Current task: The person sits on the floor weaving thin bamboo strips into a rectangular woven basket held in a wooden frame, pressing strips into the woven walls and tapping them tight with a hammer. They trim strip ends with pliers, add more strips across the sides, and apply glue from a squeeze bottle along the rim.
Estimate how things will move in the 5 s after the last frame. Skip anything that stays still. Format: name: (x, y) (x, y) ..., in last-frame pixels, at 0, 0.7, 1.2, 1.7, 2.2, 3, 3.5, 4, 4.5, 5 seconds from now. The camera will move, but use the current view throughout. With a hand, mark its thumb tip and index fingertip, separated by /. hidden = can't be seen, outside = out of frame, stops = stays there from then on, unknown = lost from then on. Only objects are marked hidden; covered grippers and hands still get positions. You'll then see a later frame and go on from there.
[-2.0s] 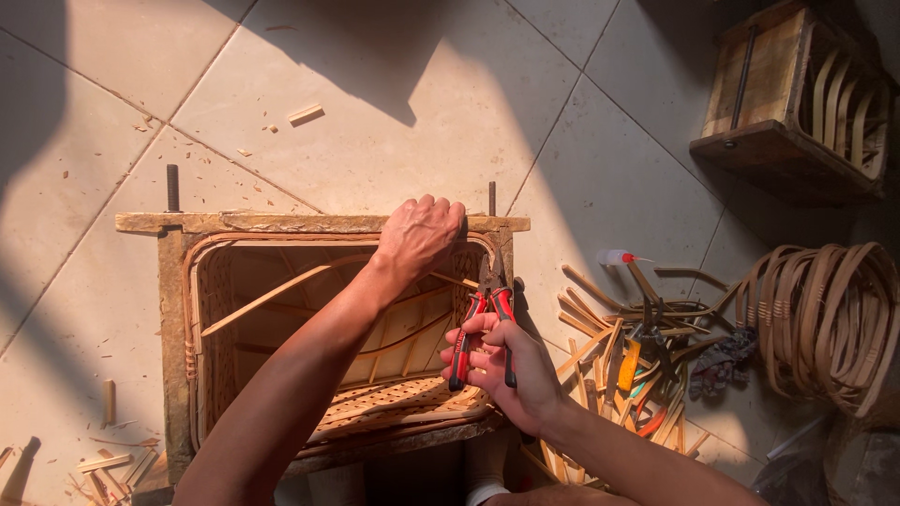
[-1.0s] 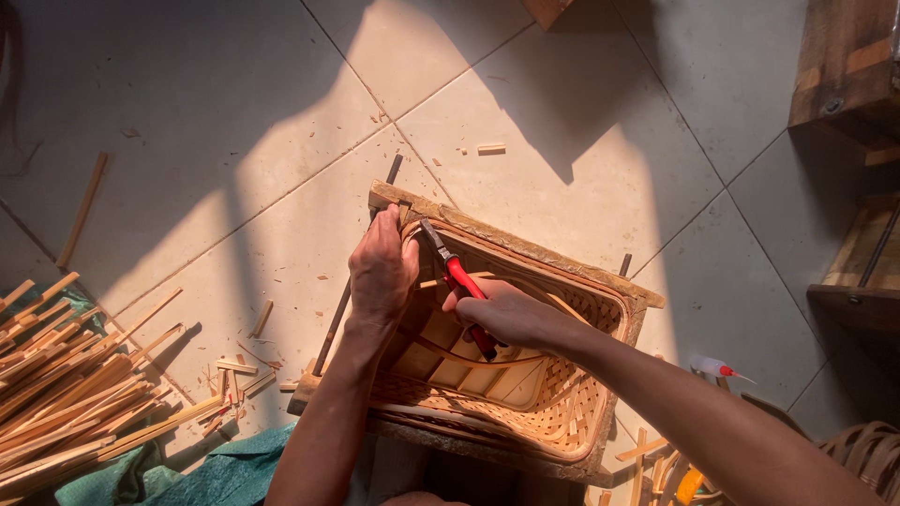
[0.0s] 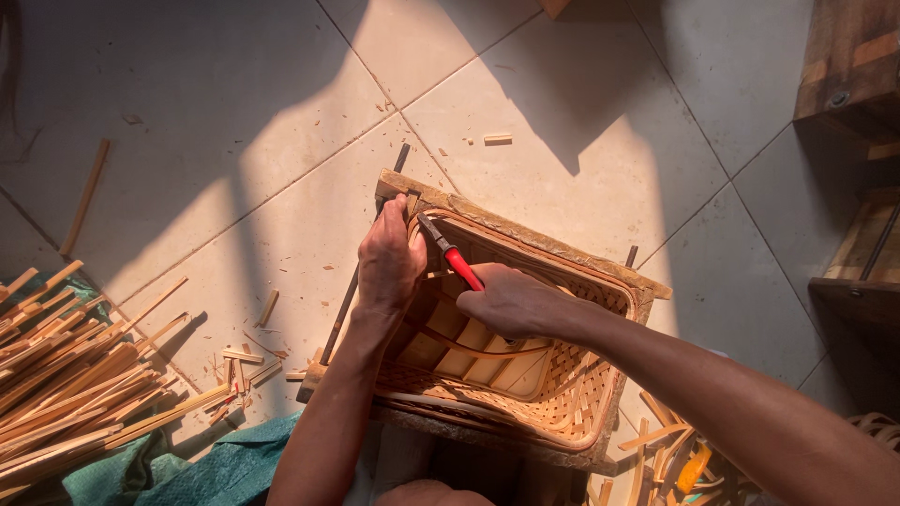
woven basket in wooden frame: (492, 335) (492, 332) (502, 330) (502, 329) (503, 328) (509, 332) (503, 333) (508, 326) stops
red-handled pliers: (454, 260) (451, 266) (446, 332) (438, 323) (433, 325) (426, 318) (447, 259) (439, 391) (422, 378) (413, 388)
left hand: (418, 235)/(403, 201) (377, 313)/(366, 272) (362, 346)/(349, 307) (366, 344)/(351, 303) (360, 344)/(348, 305) (383, 327)/(340, 279) (393, 303)/(365, 266) (371, 418)/(363, 441) (384, 394)/(392, 408) (380, 394)/(388, 407)
right hand: (468, 306)/(479, 306) (472, 302)/(483, 302) (476, 371)/(478, 367) (467, 362)/(474, 356) (466, 361)/(475, 353) (442, 349)/(461, 346) (454, 296)/(482, 301) (484, 417)/(458, 390) (464, 406)/(451, 389) (448, 419)/(443, 387)

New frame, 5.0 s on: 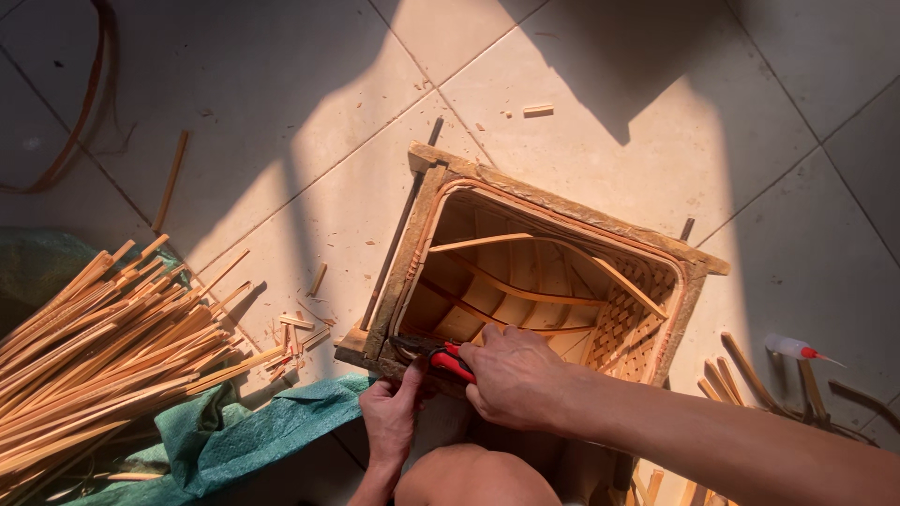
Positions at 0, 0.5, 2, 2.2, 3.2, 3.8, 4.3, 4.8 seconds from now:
woven basket in wooden frame: (541, 298) (543, 322) (550, 305) (568, 291) (562, 283) (565, 279) (604, 315) (543, 313)
red-handled pliers: (443, 357) (803, 392) hidden hidden hidden hidden (725, 419) (725, 419)
long curved bamboo strip: hidden hidden (838, 319) (640, 270) (589, 271) (573, 265) (605, 306) (605, 306)
left hand: (415, 364)/(424, 379) (492, 429)/(510, 371) (401, 287)/(380, 256) (419, 271)/(402, 239) (423, 264)/(402, 228) (421, 264)/(438, 230) unknown
right hand: (476, 389)/(473, 359) (768, 412)/(758, 417) (845, 291)/(863, 247) (570, 222)/(558, 181) (485, 241)/(463, 217) (472, 251)/(453, 239) (824, 373)/(827, 359) (890, 368)/(888, 372)

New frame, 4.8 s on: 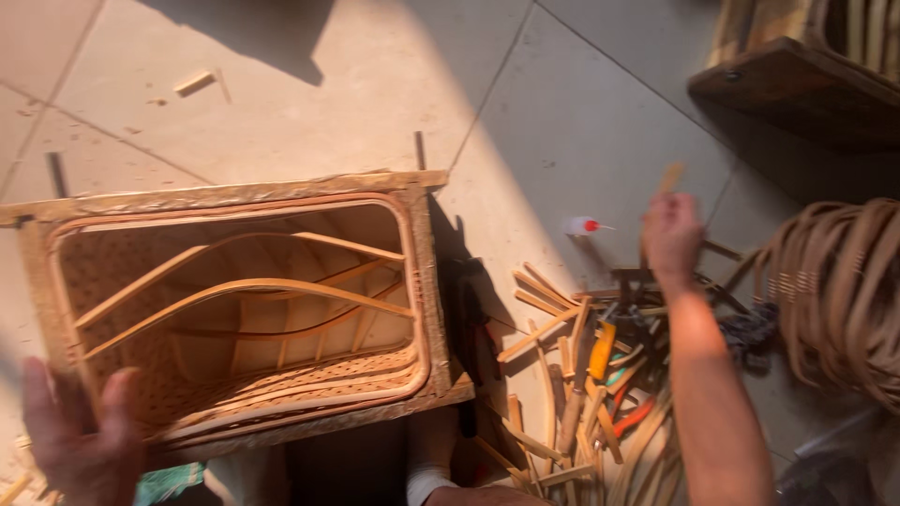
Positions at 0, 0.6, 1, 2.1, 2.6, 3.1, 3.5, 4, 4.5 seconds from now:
woven basket in wooden frame: (254, 305) (266, 312) (267, 313) (266, 321) (266, 321) (266, 321) (293, 314) (299, 311) (275, 321)
small hammer: hidden hidden hidden hidden hidden hidden (538, 272) (356, 237) (419, 225)
short bent bamboo strip: (655, 232) (405, 310) (401, 321) (395, 325) (391, 310) stops
right hand: (659, 197)/(663, 201) (416, 236)/(422, 196) (413, 245)/(420, 211) (382, 262)/(385, 231) (488, 271)/(501, 244) (502, 330)/(483, 313) (529, 304)/(529, 301) (377, 273)/(366, 227) (437, 260)/(432, 220)

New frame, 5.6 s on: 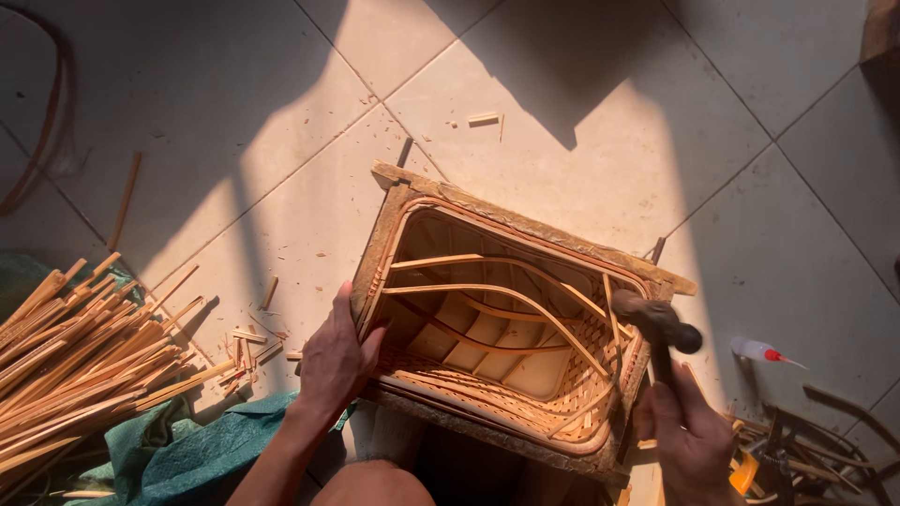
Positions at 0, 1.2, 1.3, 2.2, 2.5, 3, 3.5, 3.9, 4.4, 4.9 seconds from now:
woven basket in wooden frame: (499, 326) (490, 332) (490, 332) (472, 340) (473, 339) (486, 330) (488, 326) (491, 331) (482, 332) (481, 335)
small hammer: (660, 351) (772, 420) (734, 444) outside hidden hidden hidden hidden hidden hidden
wooden-handled knife: outside outside outside outside outside (730, 451) (636, 280) (614, 220) (622, 242) (765, 385)
left hand: (382, 333)/(346, 283) (397, 294)/(362, 240) (450, 275)/(429, 217) (441, 259)/(441, 243) (465, 254)/(466, 239) (484, 245)/(490, 230) (492, 239)/(496, 226) (468, 237)/(490, 214) (491, 253)/(458, 209) (518, 233)/(563, 210)
right hand: (657, 392)/(658, 360) (733, 451)/(762, 428) (705, 471)/(730, 454) outside outside (723, 468)/(728, 447) (583, 260)/(589, 260) (570, 232)/(570, 234) (586, 247)/(588, 253) (742, 412)/(776, 367)

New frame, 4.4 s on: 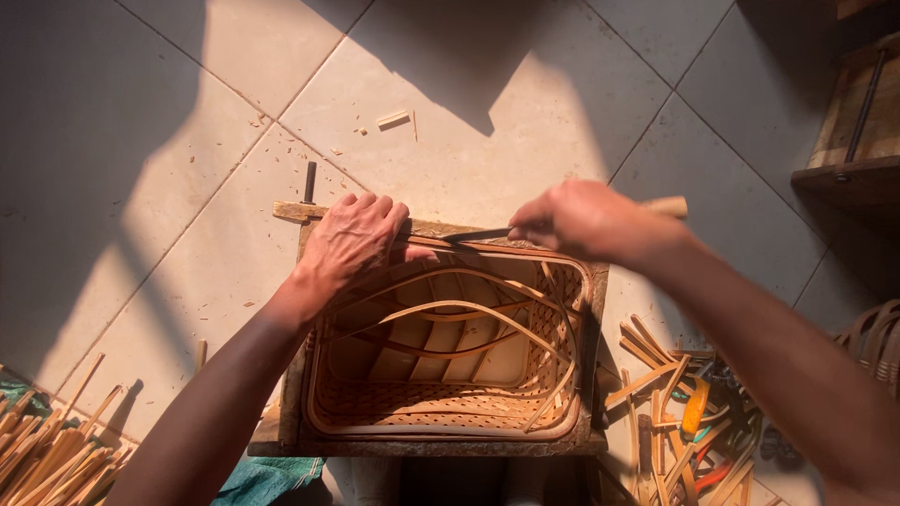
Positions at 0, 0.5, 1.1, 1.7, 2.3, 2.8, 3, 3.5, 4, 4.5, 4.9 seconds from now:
woven basket in wooden frame: (443, 335) (443, 337) (404, 333) (395, 335) (384, 337) (400, 337) (406, 338) (428, 335) (437, 338) (461, 349) (461, 349)
wooden-handled knife: (555, 225) (701, 324) (646, 418) stops
short bent bamboo strip: hidden hidden hidden (752, 368) (882, 453) hidden hidden hidden hidden hidden hidden
short bent bamboo strip: hidden hidden (676, 394) (676, 394) (676, 394) (676, 404) (698, 403) (586, 394) (527, 347) (514, 335) (514, 348)
left hand: (433, 256)/(390, 217) (455, 227)/(494, 196) (454, 265)/(415, 230) (412, 454)/(416, 386) (384, 456)/(406, 409) (389, 455)/(404, 411) (407, 456)/(425, 402) (437, 448)/(444, 413) (441, 443)/(448, 413) (465, 313)/(474, 287) (443, 253)/(490, 240)
right hand: (523, 233)/(527, 237) (687, 349)/(707, 302) (629, 416)/(652, 392) (739, 344)/(731, 330) (882, 388)/(877, 400) (664, 391)/(676, 389) (700, 379)/(699, 383) (605, 321)/(607, 283) (527, 274)/(530, 243) (499, 271)/(502, 241) (490, 279)/(488, 255)

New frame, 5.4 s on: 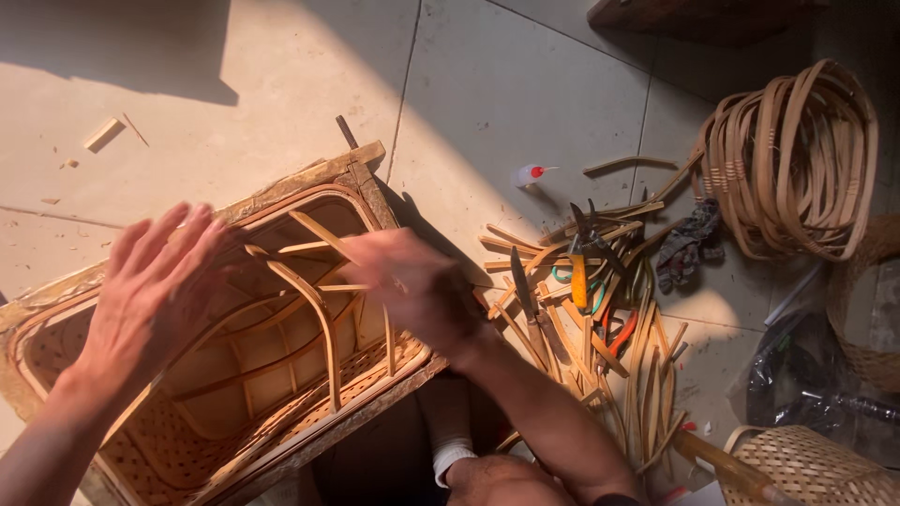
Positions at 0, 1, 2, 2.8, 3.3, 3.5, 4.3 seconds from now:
woven basket in wooden frame: (232, 344) (249, 332) stops
short bent bamboo strip: hidden (486, 207) (302, 319) (262, 342) (249, 330) stops
thin bamboo strip: hidden hidden hidden hidden (503, 292) (503, 292) (579, 291)
left hand: (222, 285)/(221, 230) (283, 475)/(264, 422) (199, 282)/(192, 233) (148, 313)/(159, 256) (215, 489)/(202, 447) (205, 472)/(181, 438) (185, 502)/(193, 447)
right hand: (364, 267)/(362, 238) (479, 144)/(475, 98) (224, 266)/(212, 232) (218, 336)/(216, 293) (491, 236)/(503, 225) (507, 275)/(527, 273) (542, 347)/(546, 346)

